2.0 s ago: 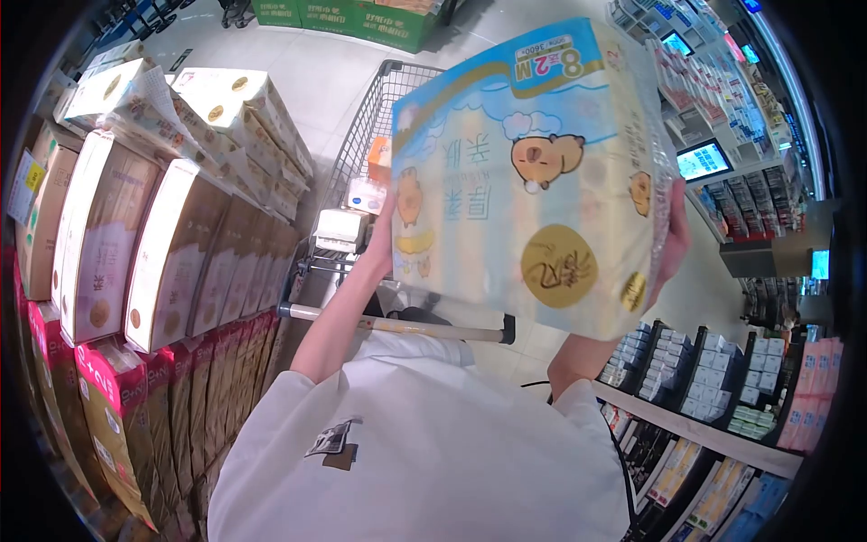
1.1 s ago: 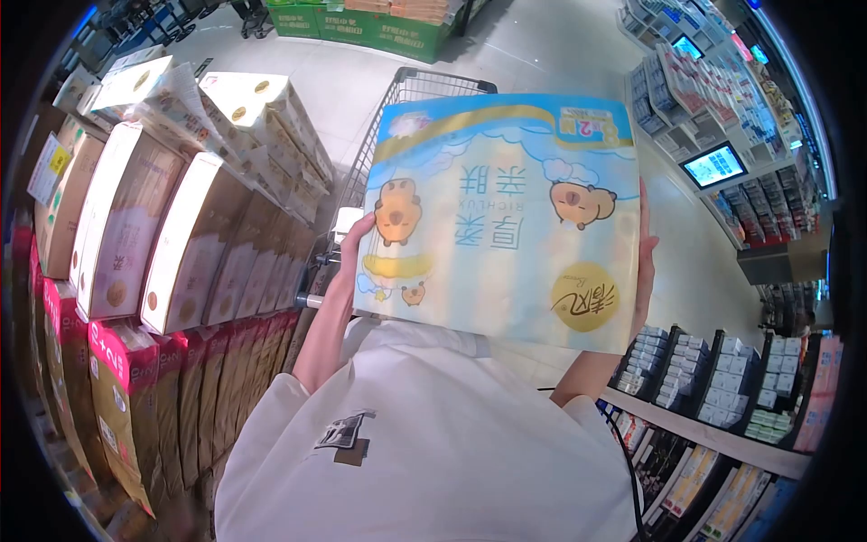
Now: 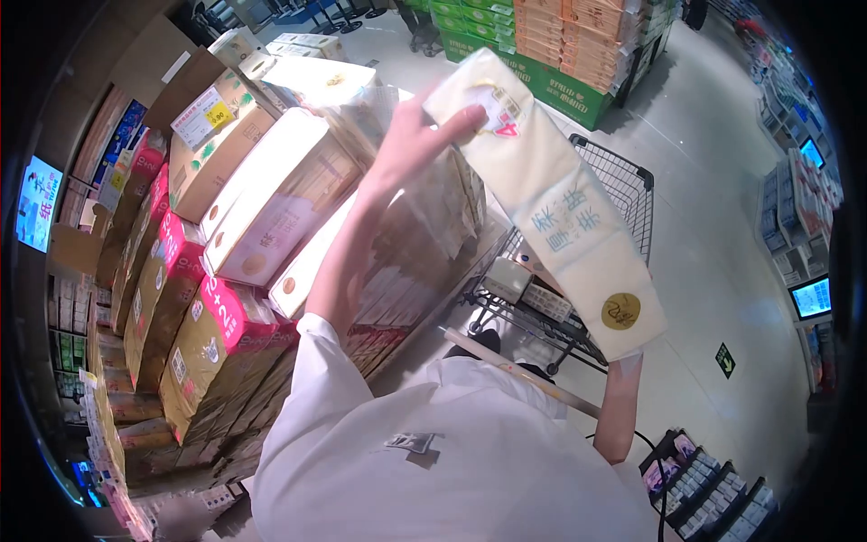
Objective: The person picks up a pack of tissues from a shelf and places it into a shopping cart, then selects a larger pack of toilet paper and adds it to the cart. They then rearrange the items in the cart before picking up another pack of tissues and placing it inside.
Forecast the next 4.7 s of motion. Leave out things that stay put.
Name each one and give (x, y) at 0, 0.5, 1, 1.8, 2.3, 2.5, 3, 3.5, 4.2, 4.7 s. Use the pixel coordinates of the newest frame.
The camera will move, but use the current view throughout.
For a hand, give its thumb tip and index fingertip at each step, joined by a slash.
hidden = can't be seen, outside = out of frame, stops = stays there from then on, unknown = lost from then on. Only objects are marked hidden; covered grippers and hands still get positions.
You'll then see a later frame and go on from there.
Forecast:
large blue and cream capybara tissue pack: (553, 210) (454, 62) (402, 82) (377, 80) stops
metal shopping cart: (596, 251) (596, 251) (596, 251) (596, 251) (596, 251) (596, 251) (572, 229) (584, 211) (607, 148) (614, 120)
left hand: (481, 113)/(471, 83) outside (348, 36)/(339, 42) (324, 40)/(318, 42) outside (448, 12)/(443, 6) (513, 272)/(509, 270) (511, 246)/(514, 233) (531, 194)/(536, 175) (556, 160)/(548, 161)
right hand: (630, 280)/(610, 271) (522, 119)/(497, 129) (476, 105)/(435, 130) (422, 109)/(418, 131) (539, 248)/(545, 251) (568, 305)/(572, 315) (587, 322)/(588, 331) (622, 322)/(644, 321) (647, 258)/(666, 251) (674, 206)/(673, 206)

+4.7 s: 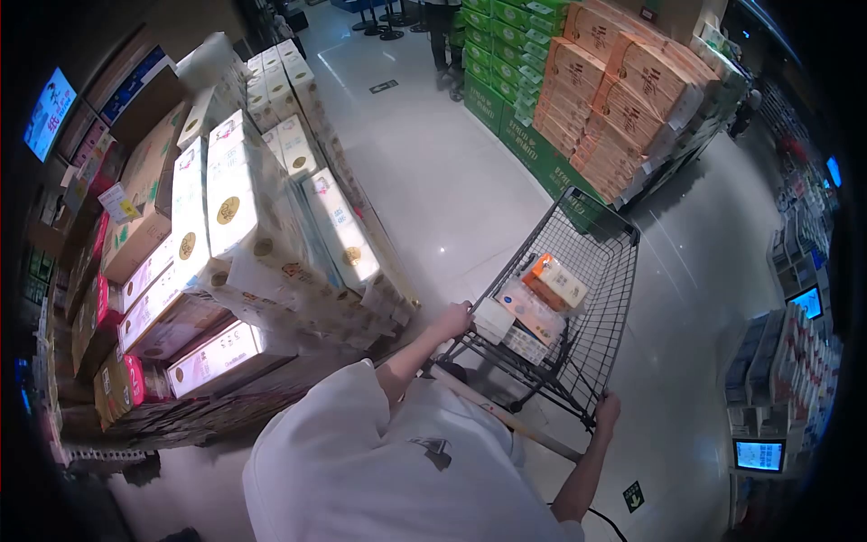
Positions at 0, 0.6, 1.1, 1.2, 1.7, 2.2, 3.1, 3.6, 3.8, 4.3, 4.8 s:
metal shopping cart: (558, 309) (553, 250) (531, 195) (525, 189) (502, 167) (482, 139) (450, 106) (426, 100) (414, 96) (396, 89) (383, 83)
left hand: (473, 316)/(467, 310) (477, 280)/(470, 276) (467, 245)/(463, 242) (464, 241)/(460, 238) (458, 218)/(450, 212) (446, 191)/(439, 188) (426, 155)/(418, 156) (405, 146)/(397, 149) (395, 139)/(388, 142) (372, 125)/(370, 130) (365, 111)/(363, 116)
right hand: (602, 398)/(603, 395) (621, 319)/(620, 317) (608, 251)/(606, 233) (602, 241)/(601, 222) (586, 205)/(580, 188) (562, 159)/(554, 152) (519, 112)/(512, 107) (494, 101)/(485, 94) (480, 96)/(474, 89) (455, 85)/(450, 82) (442, 76)/(437, 75)

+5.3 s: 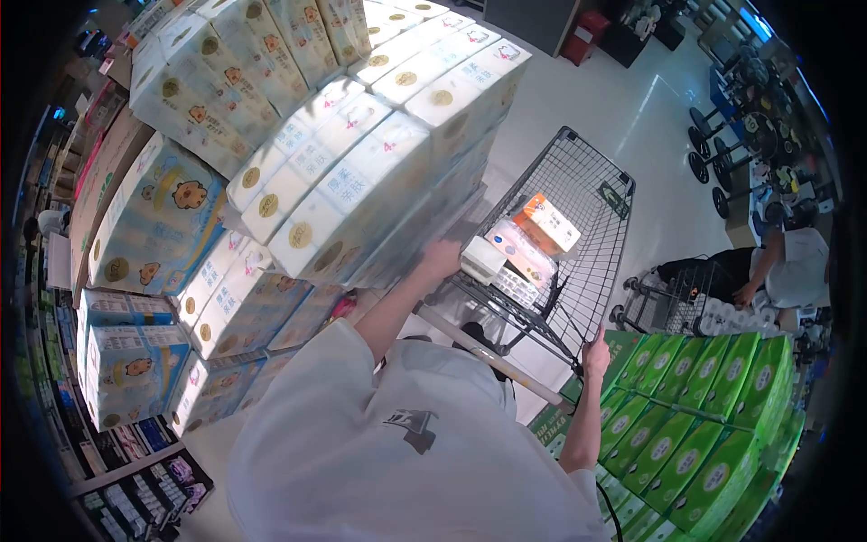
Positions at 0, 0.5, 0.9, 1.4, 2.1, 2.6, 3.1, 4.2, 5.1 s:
metal shopping cart: (547, 247) (573, 205) (580, 173) (584, 129) (578, 94) (569, 70) (557, 45) (504, 14) (457, 5)
left hand: (457, 259)/(456, 252) (484, 224)/(483, 217) (498, 186)/(498, 186) (519, 145)/(520, 139) (535, 122)/(531, 121) (540, 96)/(534, 95) (535, 76)/(529, 78) (486, 48)/(483, 52) (446, 32)/(446, 36)
right hand: (591, 346)/(603, 324) (618, 298)/(622, 279) (632, 256)/(635, 240) (638, 208)/(639, 207) (636, 154)/(640, 157) (635, 118)/(634, 118) (621, 78)/(619, 76) (565, 26)/(559, 21) (520, 4)/(513, 3)

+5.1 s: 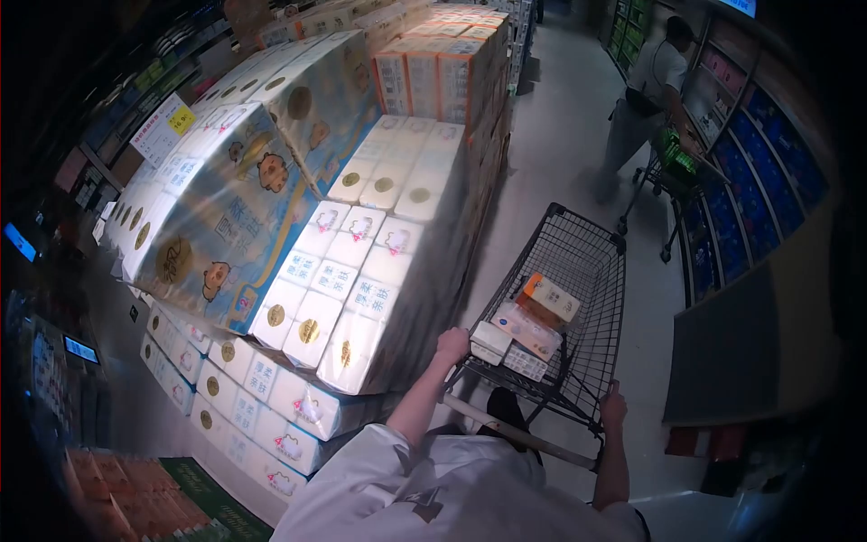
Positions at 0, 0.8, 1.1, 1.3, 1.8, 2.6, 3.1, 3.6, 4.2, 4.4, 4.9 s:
metal shopping cart: (549, 318) (580, 225) (590, 203) (592, 187) (590, 158) (587, 123) (587, 110) (592, 93) (596, 82) (597, 79) (593, 70)
left hand: (464, 339)/(462, 340) (503, 276)/(497, 276) (511, 255)/(507, 256) (515, 242)/(512, 244) (524, 207)/(519, 208) (530, 160)/(524, 161) (533, 145)/(529, 144) (544, 122)/(539, 123) (552, 108)/(547, 109) (558, 103)/(550, 103) (553, 90)/(549, 95)
right hand: (609, 398)/(612, 384) (639, 308)/(640, 298) (645, 282)/(645, 271) (648, 266)/(649, 256) (644, 232)/(642, 224) (635, 192)/(634, 184) (632, 178)/(631, 169) (633, 157)/(632, 149) (632, 137)/(632, 127) (632, 132)/(632, 123) (629, 119)/(629, 114)

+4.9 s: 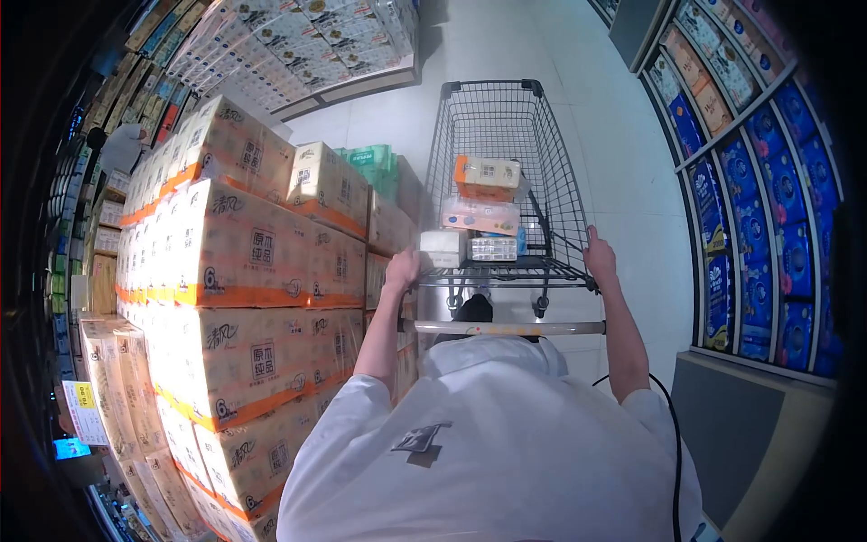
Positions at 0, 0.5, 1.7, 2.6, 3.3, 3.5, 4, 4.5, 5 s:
metal shopping cart: (499, 190) (481, 150) (474, 103) stops
orange and beige tissue pack: (488, 176) (488, 176) (476, 137) (481, 105) (453, 177) (454, 199) (464, 197) (449, 190) (349, 109)
left hand: (416, 251)/(414, 253) (415, 215)/(409, 220) (448, 145)/(445, 122) (454, 122)/(450, 91) (393, 95)/(426, 105) (400, 131)/(428, 139) (419, 152)/(441, 162) (397, 156)/(403, 151) (353, 156)/(272, 131)
right hand: (589, 249)/(592, 226) (580, 214)/(582, 195) (498, 145)/(515, 146) (517, 134)/(521, 100) (498, 86)/(488, 115) (495, 122)/(484, 141) (511, 151)/(497, 166) (504, 140)/(501, 146) (417, 62)/(406, 68)

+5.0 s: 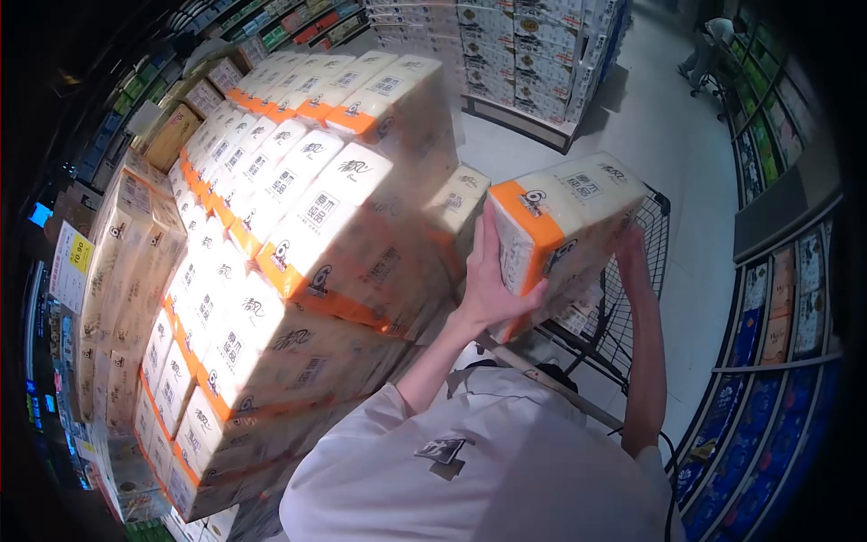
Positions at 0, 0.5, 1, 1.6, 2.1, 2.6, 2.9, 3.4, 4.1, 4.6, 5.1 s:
metal shopping cart: (612, 291) (612, 291) (612, 291) (612, 291) (602, 255) (608, 232) (618, 210) (620, 178) (603, 131) (581, 108) (564, 90)
orange and beige tissue pack: (562, 230) (501, 118) (431, 113) stops
left hand: (541, 284)/(488, 198) (479, 189)/(435, 134) (422, 199)/(421, 145) (532, 270)/(541, 243) (530, 284)/(530, 266) (544, 251)/(539, 241) (555, 247)/(550, 229) (561, 221)/(557, 201) (556, 181)/(551, 169) (548, 156)/(543, 149) (541, 147)/(532, 137)
right hand: (633, 224)/(612, 203) (572, 94)/(531, 84) (495, 117)/(488, 120) (545, 176)/(542, 166) (644, 359)/(651, 354) (662, 328)/(664, 316) (675, 292)/(674, 282) (684, 240)/(680, 233) (668, 182)/(663, 180) (653, 150)/(646, 146) (637, 124)/(629, 120)

